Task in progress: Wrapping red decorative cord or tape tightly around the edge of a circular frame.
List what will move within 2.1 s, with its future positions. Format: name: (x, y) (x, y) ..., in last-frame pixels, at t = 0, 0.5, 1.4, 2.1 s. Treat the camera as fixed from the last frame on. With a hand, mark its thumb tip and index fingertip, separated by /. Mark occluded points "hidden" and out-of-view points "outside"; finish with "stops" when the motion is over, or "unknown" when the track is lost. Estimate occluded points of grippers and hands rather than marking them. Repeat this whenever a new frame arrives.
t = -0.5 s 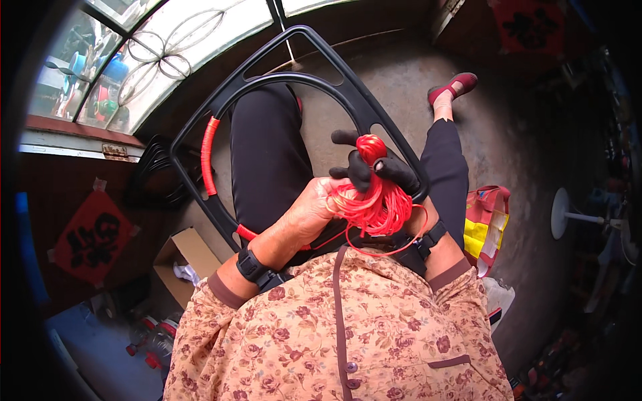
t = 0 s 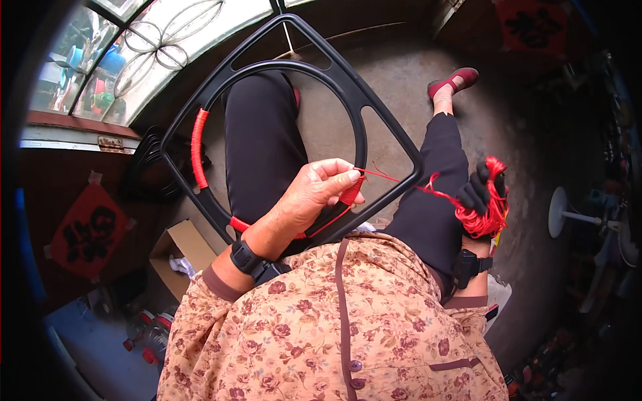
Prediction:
red cord bundle: (487, 206) (345, 130) (384, 199) (416, 210)
black frame with circular opening: (350, 90) (369, 95) (366, 96) (352, 92)
left hand: (356, 170)/(359, 179) (366, 180)/(365, 185) (365, 182)/(366, 189) (356, 166)/(365, 177)
right hand: (500, 174)/(485, 173) (385, 131)/(375, 120) (391, 159)/(356, 146) (400, 193)/(390, 188)

